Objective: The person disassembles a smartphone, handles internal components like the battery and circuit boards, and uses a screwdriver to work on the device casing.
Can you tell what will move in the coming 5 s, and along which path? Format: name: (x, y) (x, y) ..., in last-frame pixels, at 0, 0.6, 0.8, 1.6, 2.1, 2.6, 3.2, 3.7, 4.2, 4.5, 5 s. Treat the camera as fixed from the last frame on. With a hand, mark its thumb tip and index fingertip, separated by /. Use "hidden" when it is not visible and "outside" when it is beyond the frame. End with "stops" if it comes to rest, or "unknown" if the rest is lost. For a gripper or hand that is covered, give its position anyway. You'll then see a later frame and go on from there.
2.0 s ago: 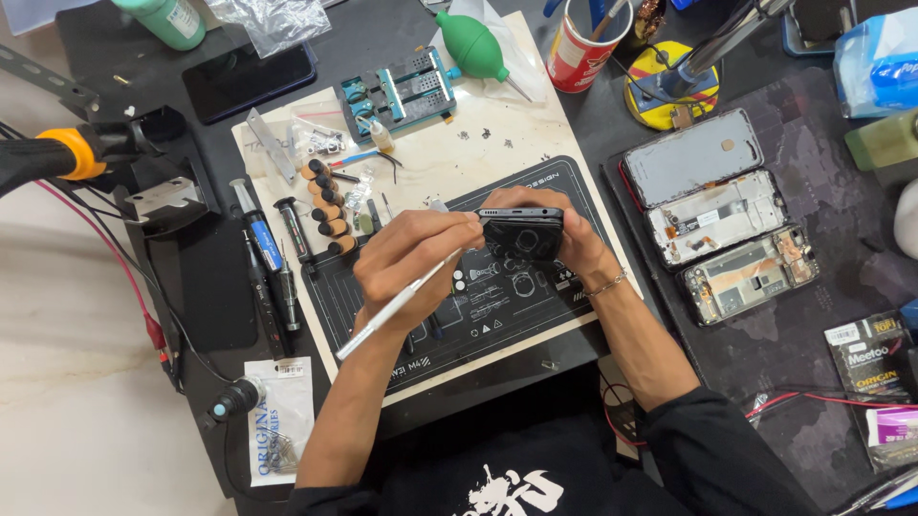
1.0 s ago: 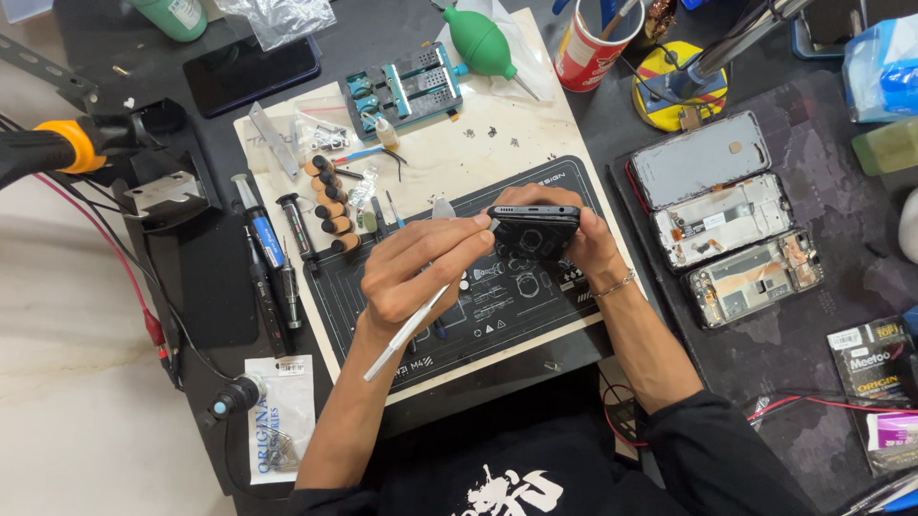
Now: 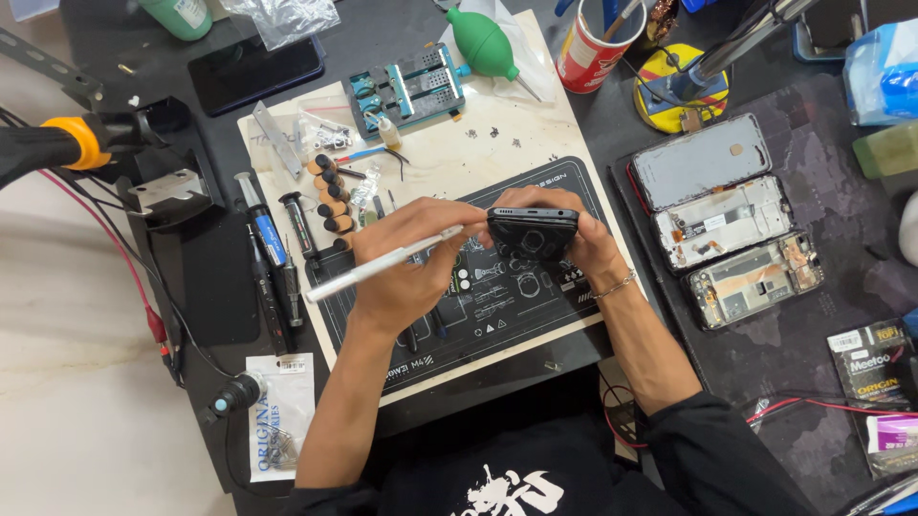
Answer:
black smartphone: (532, 232) (529, 233) (533, 223) (535, 213) (540, 207) (541, 205) (540, 212) (525, 220) (526, 211) (526, 214) (534, 210)
silver craft knife: (390, 259) (371, 219) (323, 189) (319, 257) (332, 253) stops
left hand: (475, 226)/(482, 209) (471, 223)/(471, 215) (407, 213)/(408, 217) (345, 309)/(346, 306) (341, 313)/(339, 297) (333, 317)/(331, 295) (334, 299)/(330, 308) (515, 237)/(507, 195) (552, 228)/(539, 189) (551, 228)/(532, 188) (565, 219)/(547, 192)
right hand: (589, 219)/(501, 220) (584, 220)/(497, 225) (593, 199)/(501, 200) (600, 184)/(510, 186) (609, 172)/(520, 178) (611, 176)/(520, 178) (610, 179)/(520, 179) (577, 201)/(500, 174) (563, 197)/(504, 143) (565, 194)/(497, 148) (567, 193)/(495, 172)

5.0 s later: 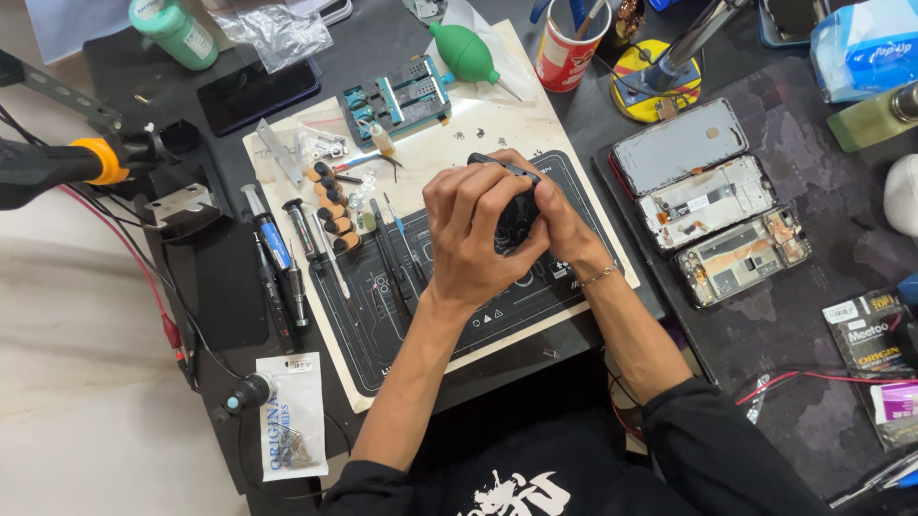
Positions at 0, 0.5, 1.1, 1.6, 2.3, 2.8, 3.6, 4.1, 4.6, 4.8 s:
black smartphone: (516, 205) (523, 201) (532, 202) (527, 208) (518, 205) (513, 204) (503, 219) (525, 207) (528, 212) (538, 208)
flat metal pry tool: (437, 239) (437, 239) (437, 239) (437, 239) (437, 239) (437, 239) (437, 239) (437, 239) (451, 230) (455, 221)
left hand: (546, 212)/(524, 184) (547, 212)/(533, 178) (550, 214)/(543, 177) (550, 215)/(535, 183) (518, 241)/(476, 185) (470, 199)/(466, 174) (464, 197)/(469, 190) (408, 236)/(392, 241) (461, 240)/(433, 223) (457, 225)/(444, 221)
right hand: (545, 185)/(480, 174) (557, 186)/(490, 174) (564, 181)/(496, 169) (564, 191)/(490, 178) (539, 234)/(491, 181) (556, 218)/(488, 188) (545, 235)/(476, 206) (570, 202)/(490, 194) (580, 208)/(495, 205) (596, 189)/(506, 198)

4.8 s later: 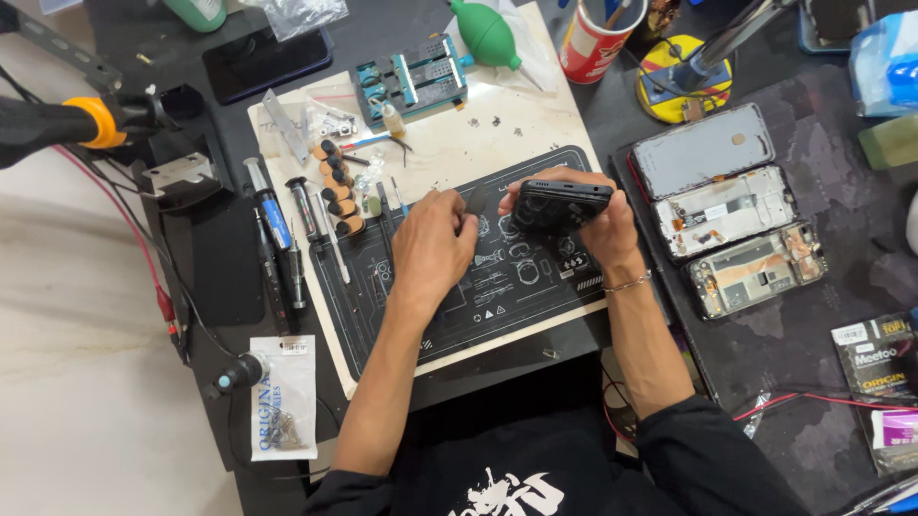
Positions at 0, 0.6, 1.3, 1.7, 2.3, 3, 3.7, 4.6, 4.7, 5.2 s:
flat metal pry tool: (470, 211) (515, 174) (530, 170) (532, 168) (547, 168) hidden hidden hidden hidden hidden
left hand: (472, 215)/(459, 210) (476, 187)/(493, 171) (500, 190)/(505, 180) (511, 193)/(505, 188) (520, 190)/(518, 179) (513, 182)/(513, 172) (494, 187)/(498, 183) (496, 199)/(502, 168) (494, 197)/(502, 168) (495, 191)/(501, 166)
right hand: (626, 190)/(526, 191) (623, 169)/(537, 182) (625, 171)/(536, 182) (624, 169)/(539, 179) (628, 175)/(549, 185) (610, 172)/(549, 174) (595, 180)/(529, 180) (591, 186)/(543, 171) stops

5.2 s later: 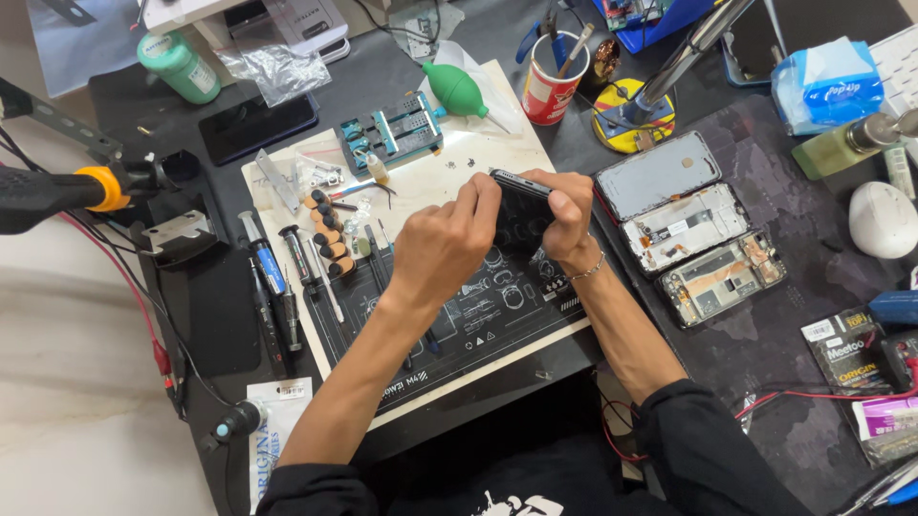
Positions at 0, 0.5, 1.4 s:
left hand: (472, 205)/(475, 182) (478, 187)/(479, 182) (482, 194)/(487, 166)

